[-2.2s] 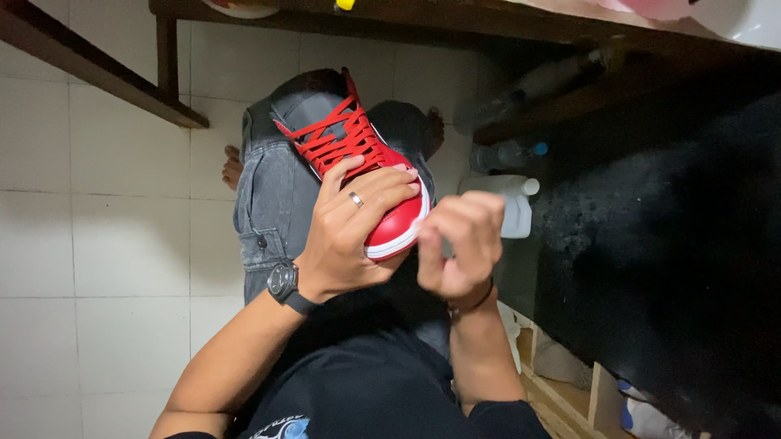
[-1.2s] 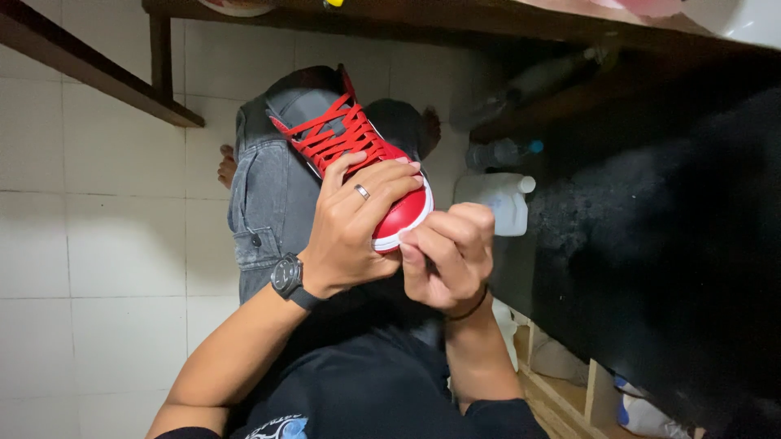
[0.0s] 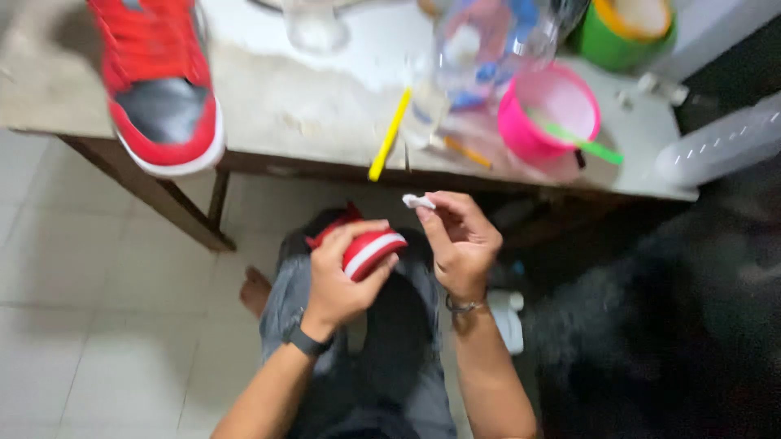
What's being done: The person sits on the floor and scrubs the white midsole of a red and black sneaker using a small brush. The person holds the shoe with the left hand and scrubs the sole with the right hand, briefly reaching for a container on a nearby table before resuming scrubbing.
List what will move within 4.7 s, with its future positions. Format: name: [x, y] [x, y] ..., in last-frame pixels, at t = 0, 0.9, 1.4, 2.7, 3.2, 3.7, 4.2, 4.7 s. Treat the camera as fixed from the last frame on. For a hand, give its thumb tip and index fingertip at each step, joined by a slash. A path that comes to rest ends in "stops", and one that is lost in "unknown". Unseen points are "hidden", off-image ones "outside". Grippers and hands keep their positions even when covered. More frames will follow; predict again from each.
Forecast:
red and black sneaker with red toe: [358, 241] [356, 236] [357, 238] [363, 253] [370, 261] [369, 259] [374, 256] [376, 258]
small white cleaning wad: [419, 201] [452, 29] [577, 57] hidden [420, 276] [423, 297] [434, 280] [435, 284]
clear plastic bottle with white cap: [433, 98] [424, 86] [484, 80] [440, 118] hidden hidden hidden hidden
left hand: [395, 260]/[384, 228] [395, 256]/[384, 225] [395, 259]/[386, 228] [399, 281]/[393, 242] [410, 302]/[408, 264] [416, 304]/[415, 265] [421, 305]/[423, 265] [425, 308]/[428, 268]
right hand: [418, 209]/[428, 195] [430, 68]/[456, 26] [491, 79]/[588, 60] unknown

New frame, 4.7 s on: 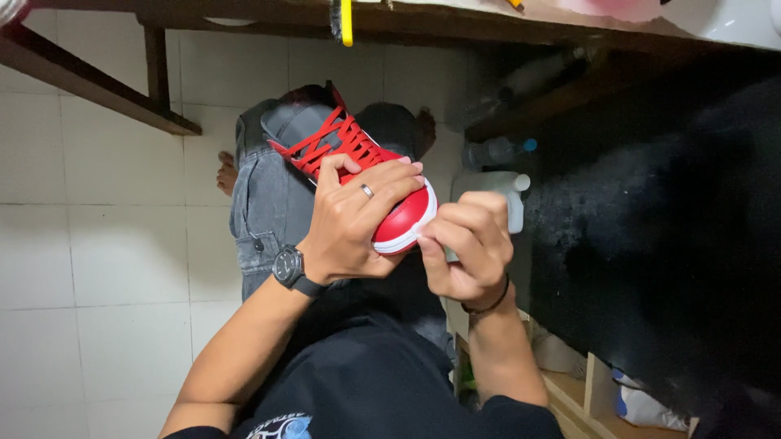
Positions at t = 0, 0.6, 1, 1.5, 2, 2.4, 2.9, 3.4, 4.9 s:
red and black sneaker with red toe: [354, 167] [357, 167] [359, 165] [361, 163] [365, 160] [368, 160] [368, 161] [370, 160] [375, 155]
small white cleaning wad: [434, 206] [435, 212] [440, 203] [444, 203] [449, 205] [433, 222] [466, 193] [451, 215] hidden
left hand: [419, 232]/[426, 183] [421, 234]/[430, 184] [422, 235]/[433, 183] [423, 232]/[437, 181] [426, 229]/[440, 179] [431, 228]/[443, 179] [430, 228]/[446, 178] [433, 228]/[449, 178] [440, 218]/[456, 165]
right hand: [431, 227]/[428, 223] [437, 215]/[433, 213] [444, 210]/[438, 208] [446, 213]/[440, 211] [451, 219]/[445, 210] [443, 227]/[441, 220] [475, 196]/[470, 194] [452, 217]/[450, 210] [465, 206]/[461, 205]

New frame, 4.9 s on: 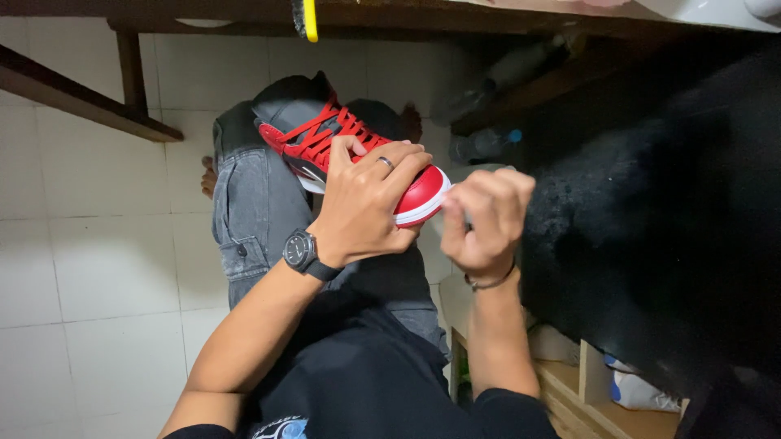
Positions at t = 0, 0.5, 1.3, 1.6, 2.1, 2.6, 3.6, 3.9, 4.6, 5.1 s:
left hand: [422, 215]/[434, 160] [425, 210]/[435, 157] [430, 203]/[440, 154] stops
right hand: [445, 201]/[440, 200] [432, 212]/[434, 203] [446, 202]/[443, 196] [449, 196]/[449, 189] [446, 199]/[446, 194] [455, 194]/[453, 187] [430, 205]/[431, 203] [425, 209]/[429, 202] [446, 201]/[446, 191] [456, 194]/[458, 186]

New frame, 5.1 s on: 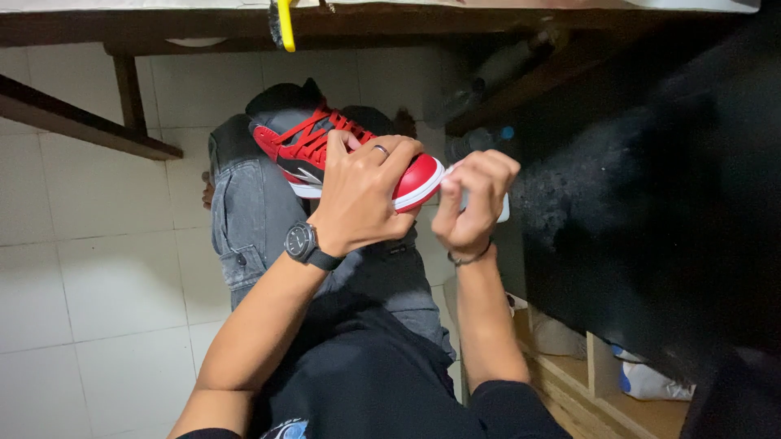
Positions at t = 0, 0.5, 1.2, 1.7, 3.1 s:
red and black sneaker with red toe: [345, 148] [341, 150] [316, 172] [317, 171] [329, 162]
small white cleaning wad: [447, 173] [443, 163] [398, 197] [389, 222] hidden
left hand: [418, 203]/[423, 152] [410, 206]/[420, 155] [380, 226]/[384, 177] [383, 228]/[384, 178] [400, 217]/[406, 160]
right hand: [441, 192]/[443, 184] [444, 176]/[445, 176] [395, 210]/[398, 202] [388, 227]/[392, 216] [390, 225]/[395, 213]

